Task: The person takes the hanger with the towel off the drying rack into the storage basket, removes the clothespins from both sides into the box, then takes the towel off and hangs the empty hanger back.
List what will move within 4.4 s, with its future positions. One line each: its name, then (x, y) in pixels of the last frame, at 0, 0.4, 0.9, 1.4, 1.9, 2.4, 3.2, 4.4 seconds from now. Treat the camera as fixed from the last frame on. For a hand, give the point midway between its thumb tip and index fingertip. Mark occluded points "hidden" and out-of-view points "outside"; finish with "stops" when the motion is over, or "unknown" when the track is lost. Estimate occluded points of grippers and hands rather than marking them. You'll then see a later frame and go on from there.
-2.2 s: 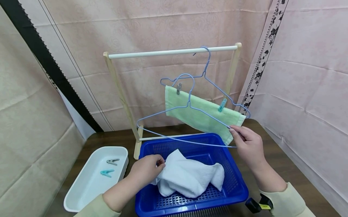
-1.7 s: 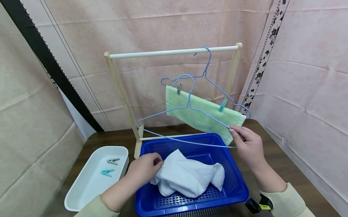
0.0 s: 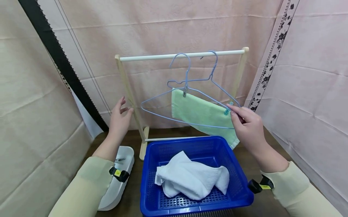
plain blue wire hanger: (186, 88) (183, 82) (179, 76) (174, 73) (170, 75) (165, 81) (163, 83) (162, 83)
right hand: (228, 110) (222, 104) (218, 98) (212, 95) (205, 96) (198, 99) (195, 103) (199, 108)

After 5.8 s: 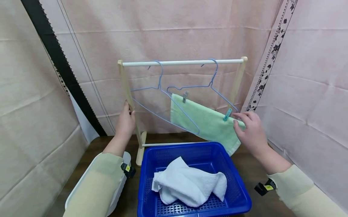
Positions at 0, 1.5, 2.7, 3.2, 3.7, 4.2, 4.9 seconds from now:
notched blue wire hanger: (210, 86) (211, 85) (211, 85) (210, 86) (210, 86) (214, 81) (225, 84)
light green towel: (208, 122) (211, 121) (214, 122) (215, 123) (218, 123) (220, 121) (232, 127)
gray clothespin: (185, 97) (185, 97) (189, 97) (188, 99) (190, 99) (191, 94) (196, 98)
turquoise clothespin: (227, 115) (228, 115) (230, 114) (230, 114) (232, 113) (235, 111) (246, 118)
right hand: (233, 118) (238, 116) (240, 114) (240, 112) (241, 112) (245, 110) (258, 117)

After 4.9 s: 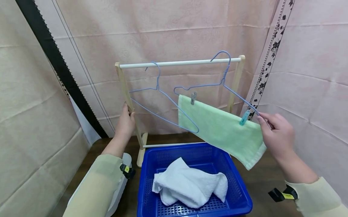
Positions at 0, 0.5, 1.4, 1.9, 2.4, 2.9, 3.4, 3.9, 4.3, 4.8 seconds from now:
notched blue wire hanger: (222, 83) (237, 89) (269, 101) (281, 109) (277, 118) (258, 116) (237, 114) (217, 114) (204, 113) (198, 113)
light green towel: (222, 128) (234, 135) (257, 148) (264, 156) (266, 165) (252, 162) (236, 159) (219, 157) (208, 156) (201, 155)
gray clothespin: (194, 98) (204, 103) (224, 114) (229, 122) (225, 133) (211, 135) (196, 137) (179, 139) (170, 139) (165, 137)
turquoise clothespin: (245, 118) (259, 126) (291, 142) (301, 152) (302, 160) (287, 155) (269, 148) (249, 144) (237, 142) (229, 140)
left hand: (128, 105) (132, 109) (132, 131) (130, 137) (129, 142) (126, 144) stops
right hand: (257, 116) (274, 126) (309, 143) (322, 152) (321, 156) (305, 153) (284, 147) (263, 140) (250, 139) (240, 137)

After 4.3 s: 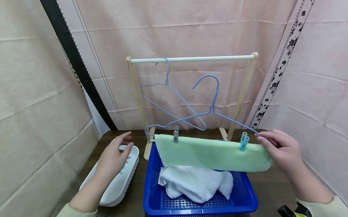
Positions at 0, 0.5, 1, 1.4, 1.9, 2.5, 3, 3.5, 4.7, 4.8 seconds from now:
notched blue wire hanger: (212, 111) (205, 110) (200, 111) (196, 112) (194, 113) stops
light green towel: (213, 154) (207, 153) (202, 152) (200, 153) stops
gray clothespin: (176, 134) (171, 133) (167, 134) (164, 135) (162, 136) (160, 136) (160, 136) (159, 137) (159, 140) (159, 140)
turquoise clothespin: (244, 142) (236, 140) (231, 140) (227, 140) (224, 141) stops
left hand: (131, 138) (133, 138) (141, 139) (149, 140) (155, 137) (158, 134) (159, 134) (159, 137) (155, 139) (154, 138)
right hand: (258, 139) (248, 137) (243, 137) (239, 138) (237, 138) stops

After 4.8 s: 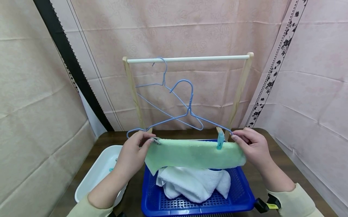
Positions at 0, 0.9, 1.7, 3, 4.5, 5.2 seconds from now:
gray clothespin: (156, 140) (147, 137) (134, 143) (112, 157) (116, 178) (117, 178)
left hand: (152, 139) (144, 135) (135, 141) (115, 155) (113, 179) (113, 179)

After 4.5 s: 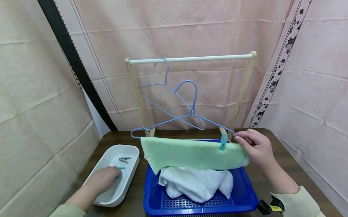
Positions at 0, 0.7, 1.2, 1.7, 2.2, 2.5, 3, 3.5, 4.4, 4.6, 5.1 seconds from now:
light green towel: (195, 154) (195, 154) (195, 154) (195, 154) (195, 154) (195, 153) (195, 153) (194, 153) (201, 155) (204, 157) (207, 161)
left hand: (116, 178) (117, 177) (115, 176) (120, 168) (130, 161) (136, 160) (149, 160) (164, 155) (198, 145) (204, 144) (214, 141)

